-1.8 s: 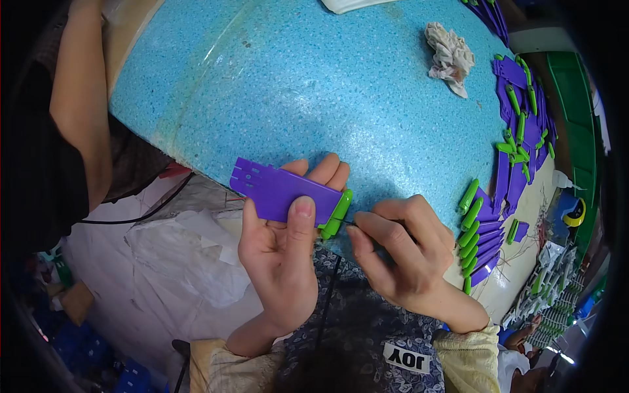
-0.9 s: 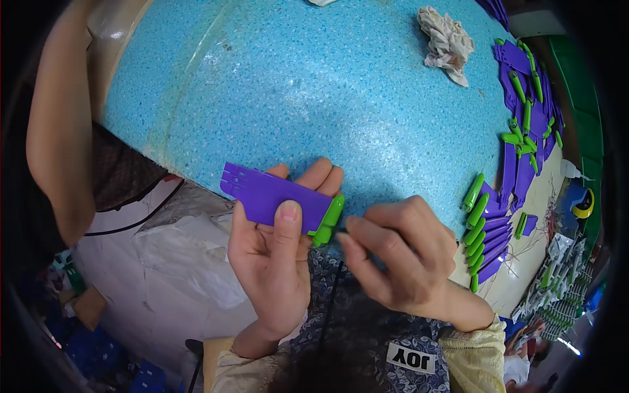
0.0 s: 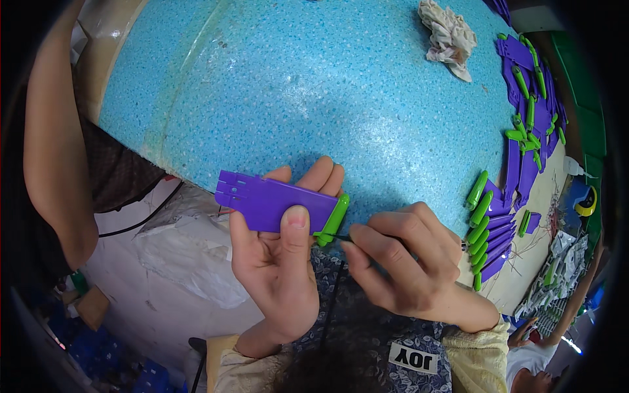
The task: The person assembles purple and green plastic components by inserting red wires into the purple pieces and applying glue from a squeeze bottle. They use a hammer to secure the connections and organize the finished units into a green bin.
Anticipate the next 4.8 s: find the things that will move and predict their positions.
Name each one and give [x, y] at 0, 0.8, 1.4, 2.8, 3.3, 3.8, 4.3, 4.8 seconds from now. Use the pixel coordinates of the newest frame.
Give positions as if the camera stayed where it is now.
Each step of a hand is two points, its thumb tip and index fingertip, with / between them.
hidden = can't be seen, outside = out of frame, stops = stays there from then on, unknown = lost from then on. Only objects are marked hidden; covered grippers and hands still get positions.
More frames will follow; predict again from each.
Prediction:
black craft knife: [349, 239] [354, 237] [356, 229] hidden [451, 71] stops
purple wing with green tip: [280, 204] [284, 210] [281, 200] [285, 200] [379, 277] [528, 319] [532, 225] [554, 252]
left hand: [293, 211]/[278, 168] [300, 217]/[279, 167] [288, 204]/[271, 164] [287, 204]/[269, 158] [414, 303]/[366, 190] [524, 326]/[547, 290] [514, 234]/[538, 216] [553, 256]/[555, 243]
right hand: [355, 241]/[365, 228] [363, 238]/[372, 228] [362, 231]/[373, 219] [379, 202]/[382, 187] [455, 257]/[468, 215] [568, 254]/[559, 239] [530, 263]/[540, 251] [551, 257]/[552, 247]

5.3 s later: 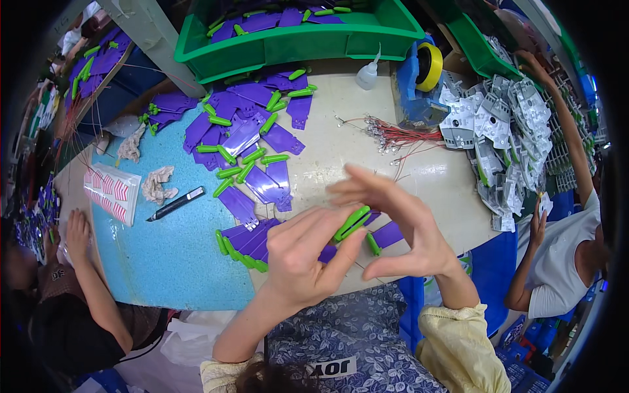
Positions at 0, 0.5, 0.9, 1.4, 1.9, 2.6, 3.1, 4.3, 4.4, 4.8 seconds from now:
stack of purple and green wings: [250, 244] [250, 244] [250, 244] [250, 244] [250, 244] [250, 244] [267, 261] [303, 236] [304, 235] [315, 231]
purple wing with green tip: [356, 222] [350, 224] [334, 231] [288, 249] [331, 279] [337, 252] hidden hidden hidden hidden
purple wing with green tip: [386, 236] [386, 236] [386, 236] [388, 234] [344, 272] hidden hidden hidden hidden hidden
left hand: [358, 231]/[354, 209] [334, 234]/[332, 217] [340, 230]/[342, 235] [296, 246]/[296, 247] [330, 292]/[328, 273] [342, 269]/[331, 252] [269, 276]/[253, 247] [274, 255]/[283, 221] [273, 253]/[282, 220] [289, 226]/[287, 209]
right hand: [350, 261]/[346, 184] [364, 236]/[368, 215] [418, 210]/[419, 200] [404, 228]/[408, 216] [352, 269]/[348, 251] [348, 256]/[335, 240] [318, 247]/[296, 221] [323, 213]/[312, 197] [317, 211]/[307, 199] [316, 194]/[309, 183]

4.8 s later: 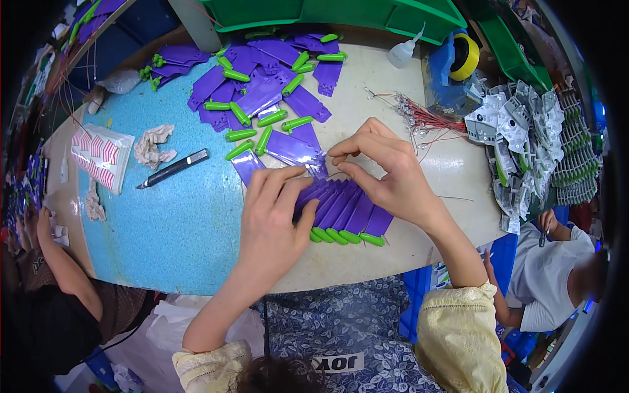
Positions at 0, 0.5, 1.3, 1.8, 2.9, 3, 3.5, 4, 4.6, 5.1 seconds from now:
glue squeeze bottle: [401, 54] [401, 54] [403, 176] [422, 243] [434, 244] [430, 244] [417, 241] [425, 94] [401, 56] [401, 56]
stack of purple and green wings: [339, 210] [338, 223] [341, 220] [341, 220] [341, 220] [341, 220] [341, 220] [341, 220] [341, 220] [345, 228]
purple wing with green tip: hidden hidden [251, 183] [288, 194] [305, 205] [306, 207] [306, 204] [307, 201] [363, 237] [364, 197]
left hand: [306, 202]/[307, 182] [301, 219]/[296, 199] [240, 186]/[241, 164] [287, 204]/[276, 182] [308, 212]/[277, 178] [311, 214]/[274, 177] unknown
right hand: [345, 167]/[340, 154] [330, 173]/[331, 153] [395, 188]/[390, 159] [386, 261]/[416, 217] [413, 257]/[426, 219] [408, 257]/[422, 219] [388, 252]/[407, 221] [425, 95]/[423, 81] [393, 227]/[388, 183] [387, 214]/[388, 188]

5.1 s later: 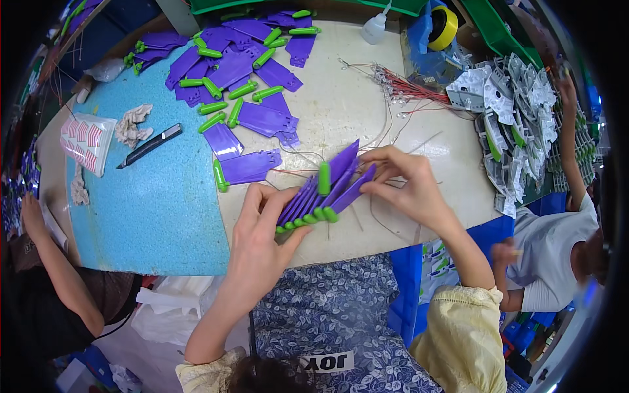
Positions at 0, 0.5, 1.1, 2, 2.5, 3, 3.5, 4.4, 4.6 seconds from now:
stack of purple and green wings: [316, 196] [321, 192] [310, 205] [272, 182] [278, 200] [272, 191] [288, 202] hidden hidden
left hand: [302, 230]/[288, 189] [314, 209]/[292, 189] [301, 231]/[291, 194] [335, 218]/[272, 151] [313, 202]/[266, 161] [315, 200]/[277, 163] [318, 204]/[294, 169] unknown
right hand: [366, 187]/[366, 158] [361, 165]/[364, 132] [337, 204]/[326, 172] [309, 219]/[292, 166] [311, 181]/[295, 160] [287, 191]/[311, 162] [311, 189]/[317, 157] [375, 168]/[382, 152] [374, 168]/[380, 154]

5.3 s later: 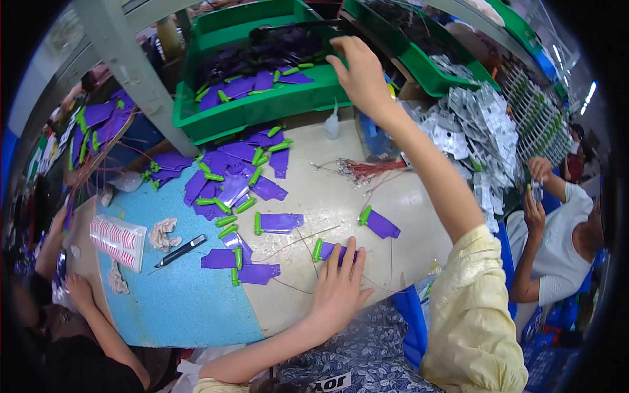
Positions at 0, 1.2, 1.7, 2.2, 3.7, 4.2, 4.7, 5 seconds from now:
hammer with dark grip: [293, 34] [291, 31] [293, 37] [405, 246] [388, 226] stops
purple wing with green tip: [380, 224] [380, 224] [386, 228] [366, 252] [355, 251] [343, 273] [340, 282] [337, 290]
purple wing with green tip: [334, 253] [335, 262] [335, 262] [335, 262] [310, 264] [345, 277] [343, 286] [339, 294]
left hand: [368, 291]/[363, 256] [280, 266]/[268, 243] [395, 277]/[391, 240] [384, 305]/[374, 264] [305, 259]/[296, 238] [341, 281]/[340, 262] [350, 290]/[338, 272] [336, 299]/[331, 284]
right hand: [330, 56]/[336, 43] [313, 27]/[314, 20] [313, 52]/[326, 52] [400, 256]/[407, 262] [358, 257]/[366, 243] [347, 279]/[349, 271] [354, 288]/[370, 255] [330, 309]/[320, 273]

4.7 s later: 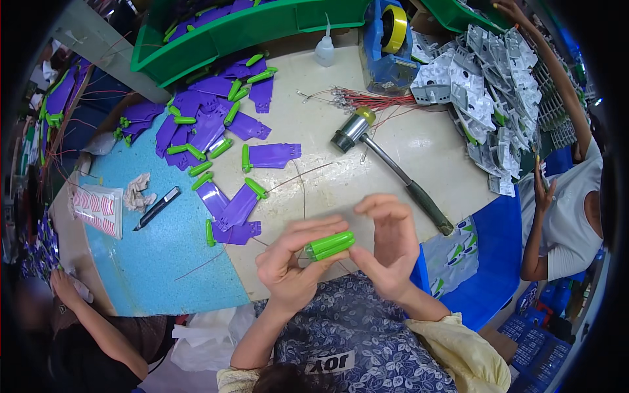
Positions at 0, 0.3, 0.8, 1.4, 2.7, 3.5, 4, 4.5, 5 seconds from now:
glue squeeze bottle: [325, 50] [325, 50] [325, 50] [360, 205] [393, 269] [403, 267] [400, 265] [354, 93] [248, 68]
purple wing with green tip: [329, 242] [325, 251] [287, 230] [256, 228] hidden [274, 235] [274, 237] [258, 240] [158, 287]
purple wing with green tip: [331, 251] [327, 259] [292, 239] [266, 236] hidden [284, 241] [284, 242] [270, 249] [178, 287]
left hand: [343, 250]/[328, 227] [327, 260]/[320, 241] [302, 239]/[292, 223] [288, 237]/[271, 215] unknown
right hand: [347, 248]/[369, 207] [318, 274]/[304, 230] [330, 155]/[338, 99] [349, 227]/[340, 183] [363, 295]/[384, 250] [382, 293]/[396, 244] [376, 286]/[391, 241] [353, 104]/[354, 87] [192, 146]/[178, 115]

